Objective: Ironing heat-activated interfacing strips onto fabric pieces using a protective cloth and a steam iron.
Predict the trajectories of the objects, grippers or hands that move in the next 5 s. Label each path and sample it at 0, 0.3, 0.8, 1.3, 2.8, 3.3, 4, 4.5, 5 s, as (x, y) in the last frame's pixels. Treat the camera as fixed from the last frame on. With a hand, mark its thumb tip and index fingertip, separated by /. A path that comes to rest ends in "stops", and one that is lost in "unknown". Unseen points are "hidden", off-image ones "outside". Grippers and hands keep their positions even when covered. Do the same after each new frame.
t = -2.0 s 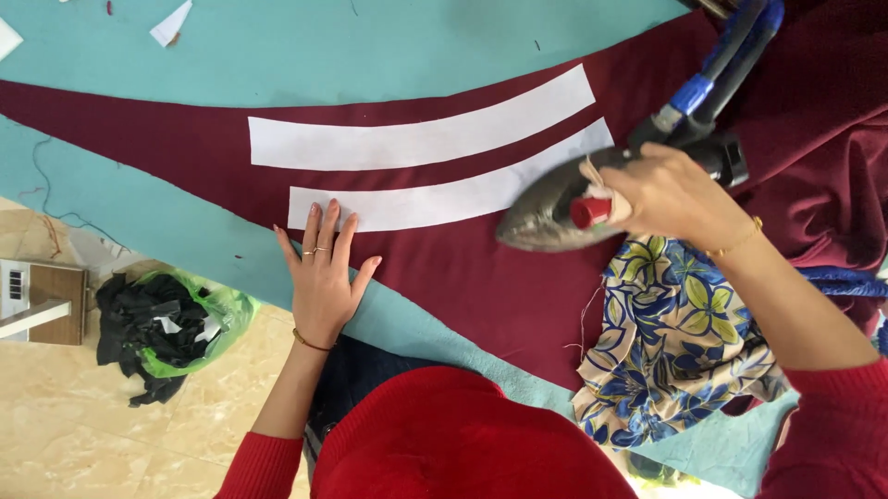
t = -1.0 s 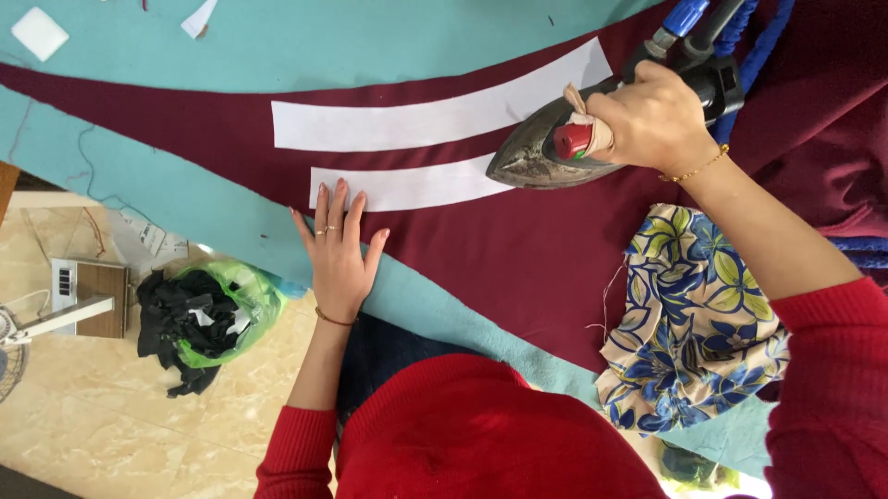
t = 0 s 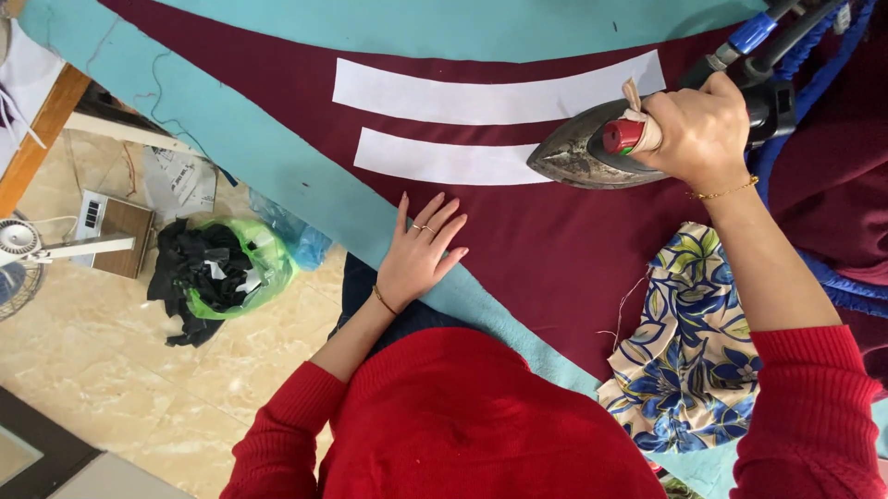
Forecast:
steam iron with red-tipped handle and blue hose: (658, 134) (658, 139) (658, 138) (683, 179) (692, 110) (687, 108) stops
left hand: (468, 247)/(466, 219) (468, 244)/(463, 217) (465, 243)/(462, 217) (466, 241)/(463, 219) (465, 239)/(463, 219) (464, 237)/(460, 219) (453, 228)/(439, 198) (519, 214)/(502, 160) (401, 151)/(357, 107)
right hand: (619, 105)/(665, 131) (616, 111)/(664, 132) (618, 131)/(657, 133) (631, 195)/(659, 164) (667, 77)/(693, 99) (665, 69)/(688, 97) (662, 59)/(691, 89) stops

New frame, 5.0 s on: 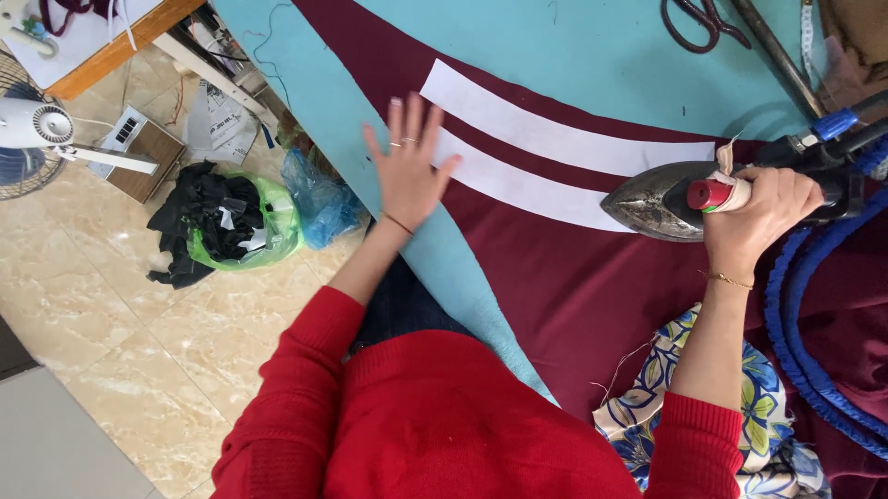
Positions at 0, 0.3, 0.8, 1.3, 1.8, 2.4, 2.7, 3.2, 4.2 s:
left hand: (465, 156)/(440, 104) (395, 106)/(366, 67) (442, 119)/(423, 76) (392, 94)/(365, 57) (390, 93)/(364, 58) (389, 91)/(364, 57) stops
right hand: (721, 150)/(741, 181) (722, 150)/(741, 181) (725, 147)/(741, 185) (720, 172)/(744, 174) (712, 172)/(748, 164) (729, 159)/(744, 177) (732, 153)/(748, 176) (733, 148)/(748, 176) (709, 189)/(733, 203)

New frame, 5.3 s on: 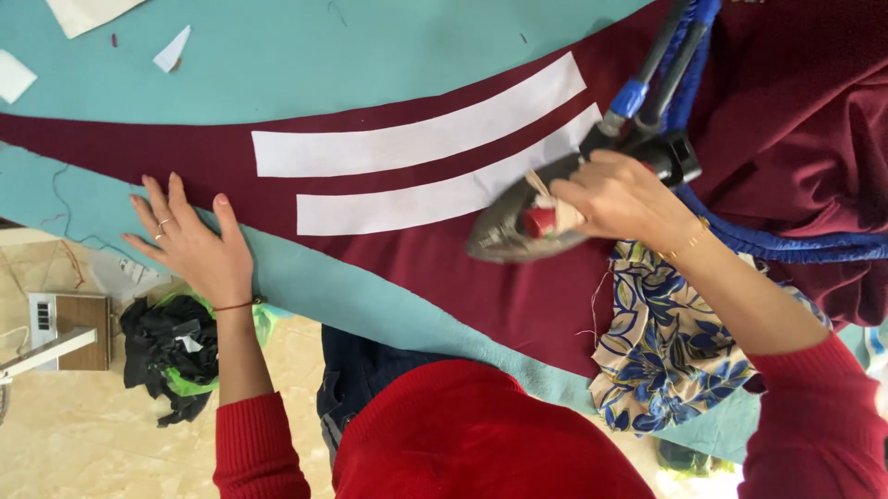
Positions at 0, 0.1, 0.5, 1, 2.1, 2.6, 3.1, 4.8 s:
steam iron with red-tipped handle and blue hose: (580, 205) (557, 184) (539, 157) (531, 160) (534, 175) (533, 164) stops
left hand: (215, 191)/(176, 174) (213, 192)/(176, 173) (214, 190)/(174, 172) (222, 194)/(169, 172) (250, 221)/(203, 201) stops
right hand: (538, 221)/(576, 204) (513, 195)/(555, 183) (514, 138)/(537, 159) (498, 153)/(525, 147) (489, 111)/(532, 153) (491, 106)/(528, 140) (487, 113)/(532, 151) (486, 115)/(528, 148)

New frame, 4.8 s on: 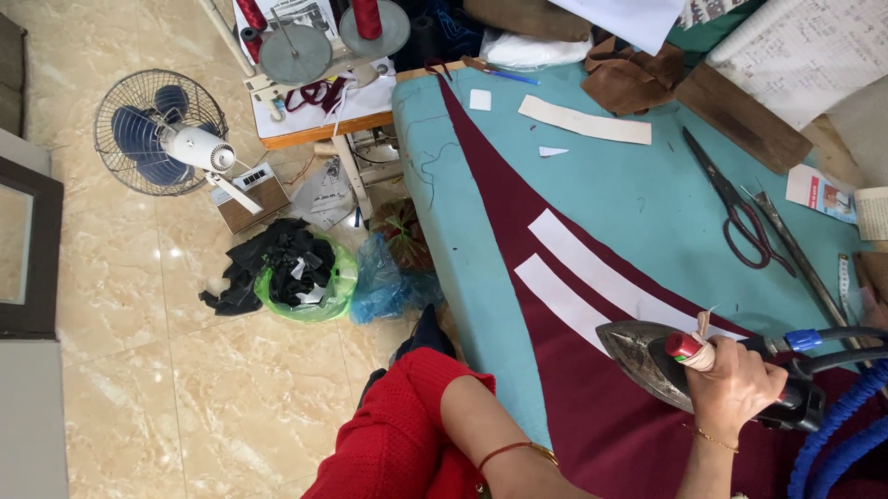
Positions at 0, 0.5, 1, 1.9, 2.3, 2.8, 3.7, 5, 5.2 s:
steam iron with red-tipped handle and blue hose: (705, 369) (703, 367) (700, 368) (701, 363) (705, 365) (703, 370) (727, 343) (727, 322) (726, 324)
right hand: (703, 314)/(713, 356) (699, 312)/(711, 351) (699, 314)/(710, 357) (697, 321)/(713, 360) (679, 358)/(704, 356) (676, 371)/(704, 366) (701, 322)/(716, 304) (731, 294)/(731, 295) (729, 299)/(730, 295)

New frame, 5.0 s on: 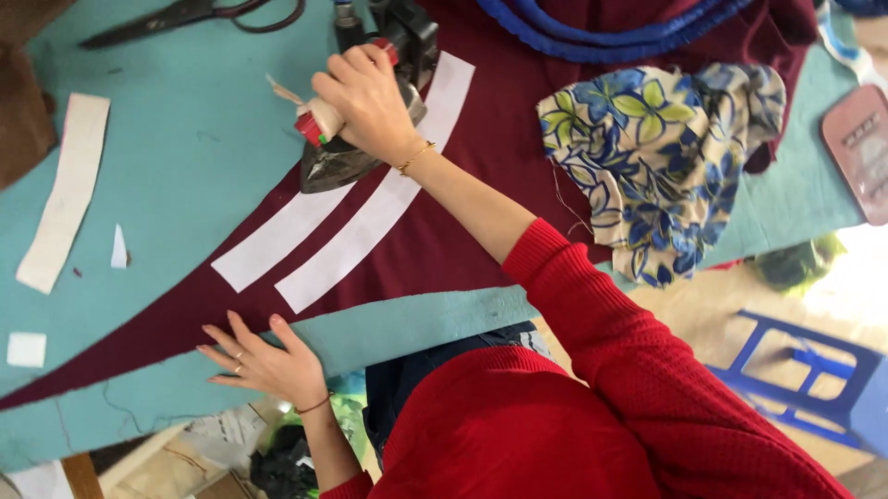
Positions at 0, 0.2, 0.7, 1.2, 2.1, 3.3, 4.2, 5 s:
left hand: (273, 314)/(233, 310) (348, 297)/(311, 270) (403, 280)/(378, 236) (402, 283)/(380, 236) (398, 295)/(377, 255) (395, 289)/(357, 254) (371, 280)/(343, 258) (360, 281)/(326, 263)
right hand: (328, 90)/(328, 94) (334, 91)/(329, 96) (328, 94)/(326, 94) (338, 87)/(330, 94) (320, 94)/(331, 96) (308, 89)/(340, 91) (280, 74)/(338, 78) (273, 80)/(329, 81)

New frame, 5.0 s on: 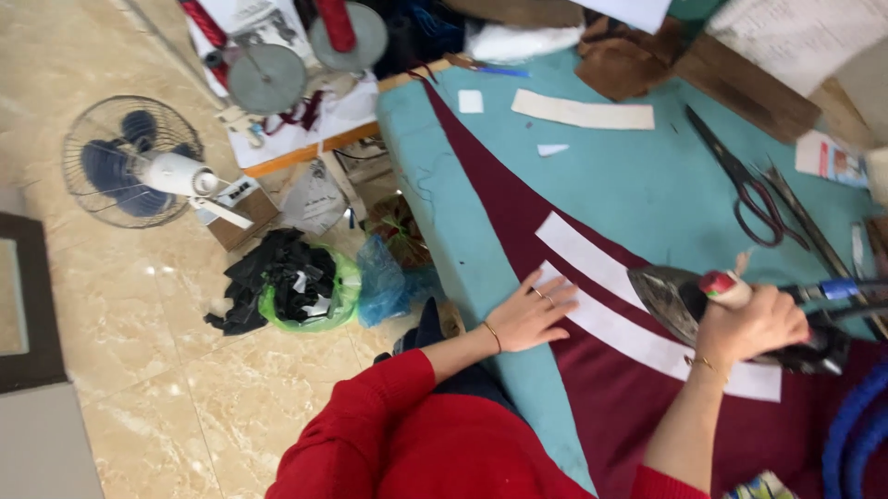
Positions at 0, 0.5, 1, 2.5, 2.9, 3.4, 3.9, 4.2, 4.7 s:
steam iron with red-tipped handle and blue hose: (733, 317) (736, 312) (735, 313) (814, 405) (817, 403) (811, 403) (813, 402) (811, 395) (812, 344)
left hand: (568, 333)/(577, 302) (569, 318)/(574, 282) (570, 317)/(578, 277) (571, 321)/(586, 291) (571, 319)/(584, 287) (525, 266)/(518, 234) (520, 252)/(508, 222) stops
right hand: (744, 253)/(752, 293) (727, 286)/(746, 301) (708, 296)/(731, 306) (798, 388)/(820, 405) (806, 373)/(827, 404) (813, 363)/(827, 402) (815, 366)/(832, 411) (806, 354)/(825, 397) (818, 306)/(829, 335)

